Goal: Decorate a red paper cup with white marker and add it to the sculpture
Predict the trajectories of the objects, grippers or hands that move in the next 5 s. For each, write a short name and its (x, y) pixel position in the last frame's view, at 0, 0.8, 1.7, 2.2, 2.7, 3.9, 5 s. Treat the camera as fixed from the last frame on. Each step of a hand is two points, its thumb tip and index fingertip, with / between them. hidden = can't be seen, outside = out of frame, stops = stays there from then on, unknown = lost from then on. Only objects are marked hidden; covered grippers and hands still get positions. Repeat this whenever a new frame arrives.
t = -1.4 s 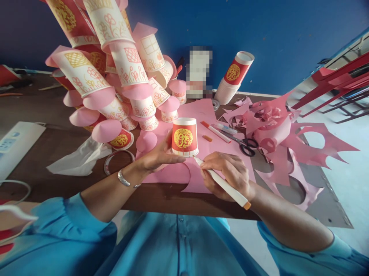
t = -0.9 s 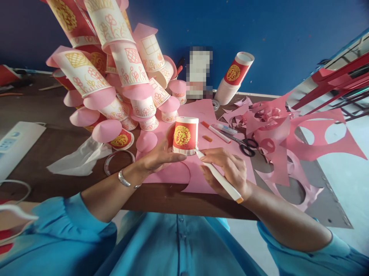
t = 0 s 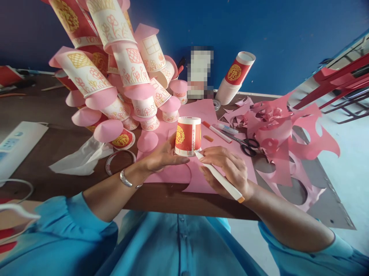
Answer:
white marker with orange end: (220, 177) (220, 181) (221, 180) (225, 181) stops
left hand: (191, 161)/(194, 133) (193, 161)/(198, 139) (193, 161)/(198, 139) (190, 158)/(194, 129) (191, 160)/(195, 131) (191, 161)/(198, 133) (191, 163)/(196, 143)
right hand: (202, 165)/(200, 163) (200, 167)/(198, 170) (202, 165)/(200, 168) (205, 165)/(203, 168) stops

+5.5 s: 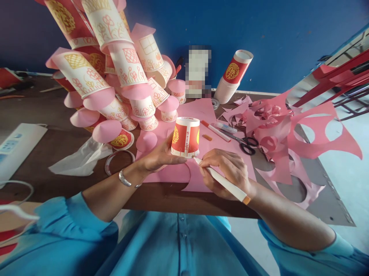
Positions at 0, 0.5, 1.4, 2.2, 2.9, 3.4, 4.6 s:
white marker with orange end: (223, 181) (222, 184) (219, 181) (226, 173) (221, 179) (220, 184) (219, 182)
right hand: (203, 165)/(201, 169) (203, 167)/(198, 172) (200, 167)/(199, 170) (207, 159)/(205, 157) (203, 167)/(200, 164) (201, 170)/(198, 171) (201, 168)/(197, 170)

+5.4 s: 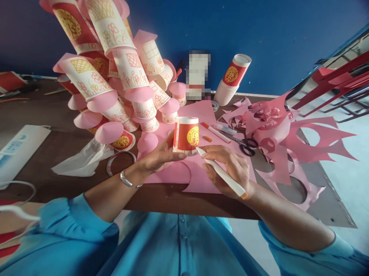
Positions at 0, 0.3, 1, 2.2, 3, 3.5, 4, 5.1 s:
white marker with orange end: (222, 173) (220, 176) (219, 181) (223, 181) (223, 181) (227, 177) (219, 170) (220, 182)
left hand: (188, 155)/(192, 129) (189, 160)/(193, 135) (190, 160)/(195, 137) (190, 160)/(195, 134) (190, 162)/(193, 142) (188, 158)/(191, 130) (191, 160)/(194, 139) (194, 167)/(194, 151)
right hand: (205, 163)/(202, 159) (202, 165)/(199, 163) (202, 169)/(197, 170) (204, 169)/(201, 171) (204, 166)/(200, 169) (208, 163)/(205, 163) (203, 160)/(201, 157) (202, 169)/(197, 171)

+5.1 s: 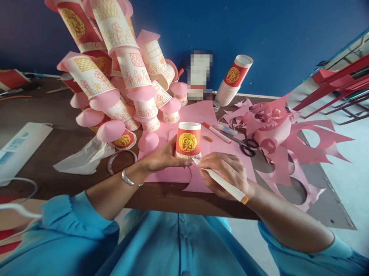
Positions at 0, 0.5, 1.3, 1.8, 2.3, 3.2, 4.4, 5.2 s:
white marker with orange end: (220, 181) (221, 182) (220, 175) (219, 181) (221, 180) (222, 182) (223, 181) (222, 171)
left hand: (194, 166)/(195, 151) (194, 166)/(195, 144) (193, 162)/(201, 137) (193, 162)/(201, 135) (193, 162)/(201, 136) (193, 162)/(202, 132) (192, 161)/(199, 136) (192, 162)/(196, 138)
right hand: (203, 169)/(198, 170) (203, 169)/(199, 172) (203, 164)/(199, 163) (203, 170)/(197, 170) (203, 166)/(200, 167) (205, 168)/(200, 171) (204, 166)/(202, 169) (205, 160)/(201, 158)

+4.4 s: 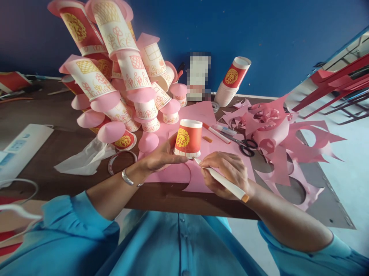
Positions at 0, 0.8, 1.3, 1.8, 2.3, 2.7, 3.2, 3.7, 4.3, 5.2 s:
white marker with orange end: (222, 180) (221, 170) (220, 180) (219, 182) (221, 180) (220, 180) (225, 180) (223, 179) (224, 181) (223, 171)
right hand: (204, 166)/(201, 169) (204, 160)/(200, 158) (203, 168)/(199, 170) (201, 169)/(198, 171) (203, 166)/(200, 168) (204, 168)/(201, 171) (205, 166)/(202, 170) (204, 166)/(201, 169) (205, 167)/(203, 170) (206, 160)/(203, 158)

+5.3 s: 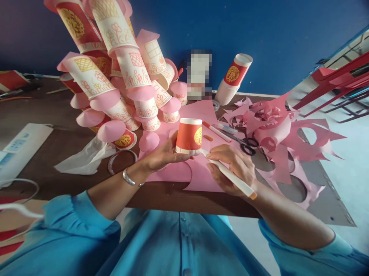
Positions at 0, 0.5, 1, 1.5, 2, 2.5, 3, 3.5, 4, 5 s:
white marker with orange end: (229, 174) (222, 180) (222, 178) (223, 179) (226, 171) (221, 174) (222, 175) (221, 180) stops
right hand: (207, 162)/(204, 159) (204, 167)/(200, 168) (203, 165)/(201, 165) (205, 166)/(202, 168) (208, 160)/(204, 156) (204, 163)/(200, 159) (204, 163)/(201, 160) (204, 169)/(201, 167) (203, 168)/(200, 166) (203, 165)/(200, 164)

